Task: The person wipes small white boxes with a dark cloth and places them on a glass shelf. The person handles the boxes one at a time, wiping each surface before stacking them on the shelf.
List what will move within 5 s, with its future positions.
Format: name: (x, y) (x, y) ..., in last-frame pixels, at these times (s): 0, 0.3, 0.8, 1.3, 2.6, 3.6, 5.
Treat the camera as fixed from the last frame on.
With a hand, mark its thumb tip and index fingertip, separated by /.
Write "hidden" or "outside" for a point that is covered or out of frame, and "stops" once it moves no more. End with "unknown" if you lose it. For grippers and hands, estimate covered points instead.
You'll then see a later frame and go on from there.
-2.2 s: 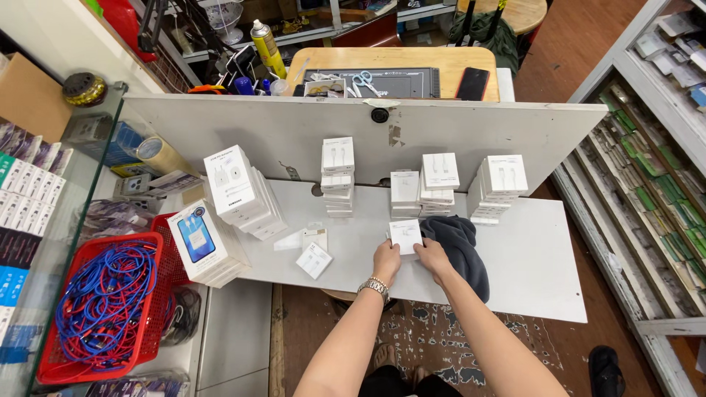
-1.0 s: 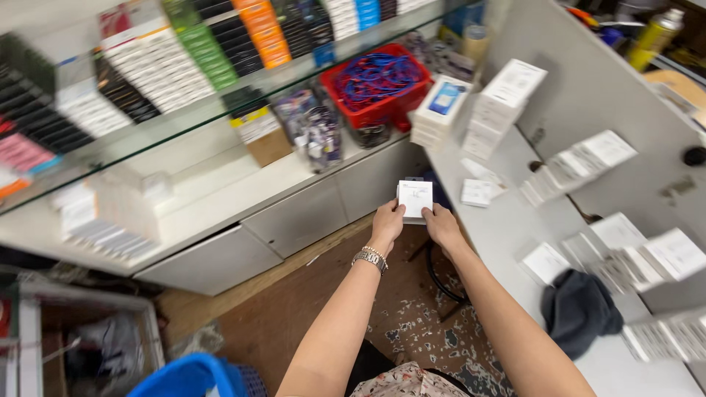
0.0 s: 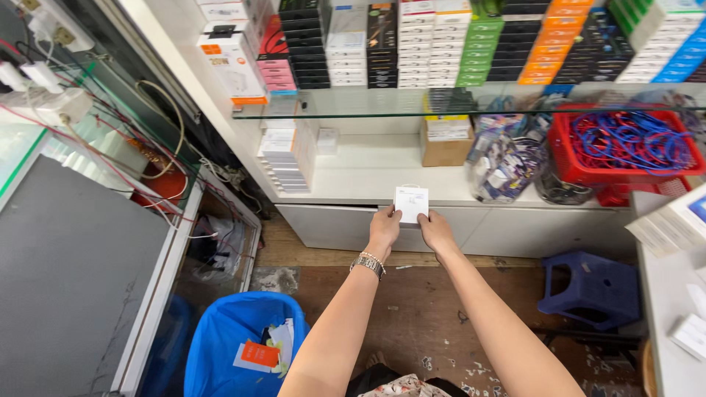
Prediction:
small white boxes, short stack: (411, 205) (376, 198) (337, 183) (330, 164) (326, 126) (323, 125) hidden
left hand: (398, 212)/(397, 208) (363, 204)/(363, 201) (326, 188)/(325, 187) (320, 167)/(319, 167) (322, 139)/(316, 131) (320, 143)/(320, 137) (449, 171)/(453, 171)
right hand: (421, 215)/(422, 219) (385, 206)/(388, 211) (344, 189)/(349, 193) (335, 168)/(341, 171) (330, 131)/(343, 124) (323, 146)/(325, 123) (447, 188)/(458, 175)

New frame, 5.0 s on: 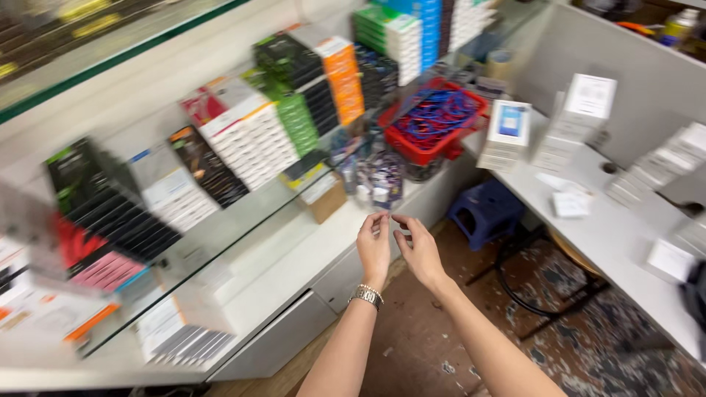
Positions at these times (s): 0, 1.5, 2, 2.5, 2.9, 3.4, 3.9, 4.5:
dark grey cloth: (697, 293) (697, 293) (692, 326) outside outside outside outside outside
small white box: hidden outside (696, 249) (694, 243) (703, 257) outside (653, 265) (646, 280)
left hand: (384, 217)/(385, 214) (690, 243)/(670, 239) (681, 247)/(662, 247) (690, 250)/(695, 239) (699, 257)/(693, 239) outside (654, 261)/(632, 249) (631, 276)/(625, 280)
right hand: (396, 233)/(394, 217) outside outside outside outside outside outside (649, 295)/(651, 298)

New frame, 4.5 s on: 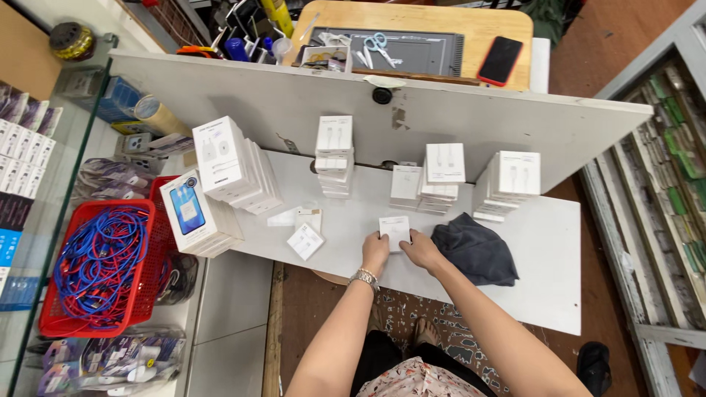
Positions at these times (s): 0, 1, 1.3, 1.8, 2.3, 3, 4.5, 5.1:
dark grey cloth: (477, 250) (477, 250) (473, 253) (428, 258) (423, 259) (403, 258) (425, 245) (420, 242)
small white box: (394, 232) (346, 222) (346, 222) (346, 222) (346, 222) (346, 222) hidden hidden
small white box: (405, 183) (405, 183) (402, 193) (388, 231) (381, 244) (376, 252) (344, 225) (333, 222)
left hand: (385, 235)/(386, 236) (408, 189)/(388, 185) (395, 200)/(386, 199) (384, 230)/(387, 229) (387, 249)/(375, 230) (387, 248)/(373, 229) (341, 217)/(329, 216) (373, 198)/(368, 186)
right hand: (402, 245)/(408, 238) (429, 223)/(427, 225) (487, 246)/(505, 235) (406, 243)/(412, 231) (420, 235)/(424, 227) (397, 254)/(383, 241) (351, 239)/(359, 225) (386, 222)/(394, 211)

